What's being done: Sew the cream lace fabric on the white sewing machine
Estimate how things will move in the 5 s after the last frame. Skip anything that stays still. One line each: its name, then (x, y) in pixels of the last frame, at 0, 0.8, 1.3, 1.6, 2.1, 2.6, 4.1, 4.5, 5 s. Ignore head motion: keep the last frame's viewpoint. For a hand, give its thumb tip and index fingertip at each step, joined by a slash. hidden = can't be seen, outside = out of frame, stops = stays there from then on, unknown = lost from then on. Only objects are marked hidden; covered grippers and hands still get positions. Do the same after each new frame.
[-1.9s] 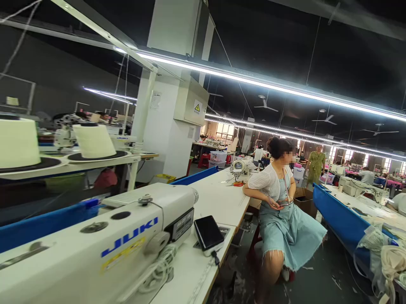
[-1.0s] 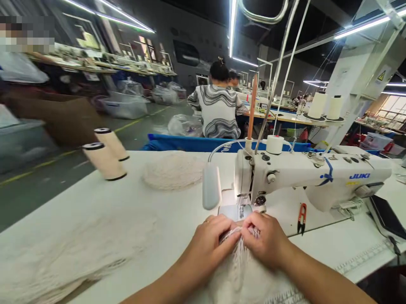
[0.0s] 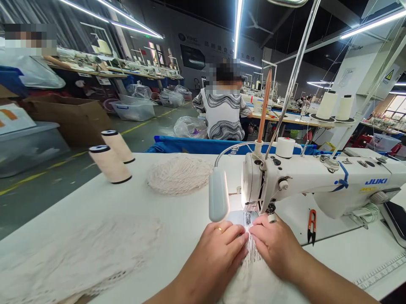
cream lace fabric piece: (252, 270) (252, 262) (252, 260) (248, 253) (248, 229) (249, 230) (248, 225) (247, 231) (247, 228)
left hand: (241, 243)/(249, 243) (240, 242)/(250, 236) (238, 245)/(250, 235) (231, 286)/(248, 258) (236, 236)/(239, 239) (246, 240)/(240, 251) (247, 226)/(236, 250) (239, 251)/(246, 262) (236, 238)/(245, 245)
right hand: (257, 236)/(252, 242) (261, 230)/(252, 230) (262, 230)/(254, 232) (249, 282)/(256, 253) (259, 226)/(256, 231) (259, 224)/(261, 236) (259, 229)/(251, 233) (263, 251)/(254, 256) (265, 243)/(253, 245)

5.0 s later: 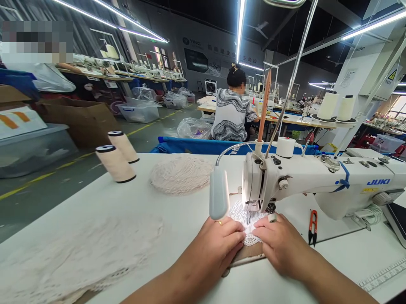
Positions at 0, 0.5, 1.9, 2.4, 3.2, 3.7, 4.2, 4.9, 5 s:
cream lace fabric piece: (247, 228) (247, 223) (241, 249) (251, 251) (251, 236) (247, 229) (243, 221) (244, 217) (241, 216)
left hand: (237, 237)/(246, 244) (234, 242)/(249, 247) (235, 240)/(233, 251) (240, 248)/(249, 252) (240, 247)/(253, 253) (235, 245)/(248, 255) (231, 245)/(248, 242) (235, 231)/(247, 218) (235, 232)/(244, 213)
right hand: (266, 243)/(253, 245) (265, 243)/(253, 247) (262, 247)/(254, 253) (263, 249)/(258, 255) (265, 244)/(255, 249) (262, 246)/(252, 250) (265, 241)/(252, 241) (267, 232)/(252, 223) (268, 234)/(255, 230)

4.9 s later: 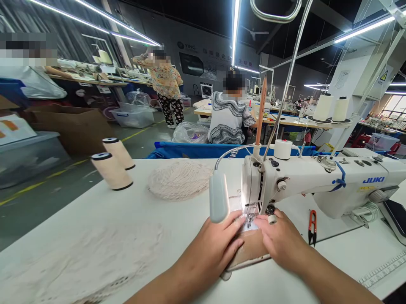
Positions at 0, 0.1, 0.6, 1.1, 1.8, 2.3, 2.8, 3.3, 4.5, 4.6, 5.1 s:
cream lace fabric piece: (244, 220) (241, 218) (222, 262) (227, 275) (243, 273) (244, 277) (244, 278) (254, 298) (257, 265) (257, 264) (259, 257)
left hand: (235, 234)/(247, 220) (235, 235)/(244, 215) (217, 234)/(217, 232) (221, 232)/(218, 245) (233, 242)/(248, 235) (231, 242)/(243, 245) (235, 241)/(242, 250) (243, 273)/(248, 284) (242, 242)/(249, 248) (241, 241)/(248, 246) (241, 238)/(250, 239)
right hand: (268, 234)/(252, 225) (269, 235)/(255, 232) (243, 272)/(226, 275) (248, 292)/(241, 296) (251, 245)/(258, 255) (251, 246)/(256, 258) (251, 248)/(247, 245) (259, 276)/(259, 279) (256, 241)/(252, 247) (257, 239)/(254, 245) (260, 233)/(254, 238)

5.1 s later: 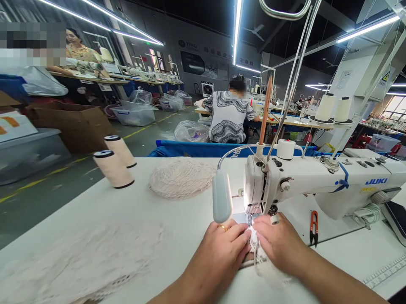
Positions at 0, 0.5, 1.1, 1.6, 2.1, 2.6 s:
cream lace fabric piece: (260, 258) (257, 250) (261, 240) (253, 230) stops
left hand: (243, 238)/(251, 239) (242, 240)/(251, 241) (245, 236)/(246, 240) (245, 245)/(250, 256) (242, 240)/(252, 246) (243, 237)/(251, 243)
right hand: (261, 233)/(255, 238) (258, 237)/(252, 236) (260, 226)/(255, 232) (252, 256)/(261, 254) (254, 247)/(257, 250) (256, 245)/(259, 247)

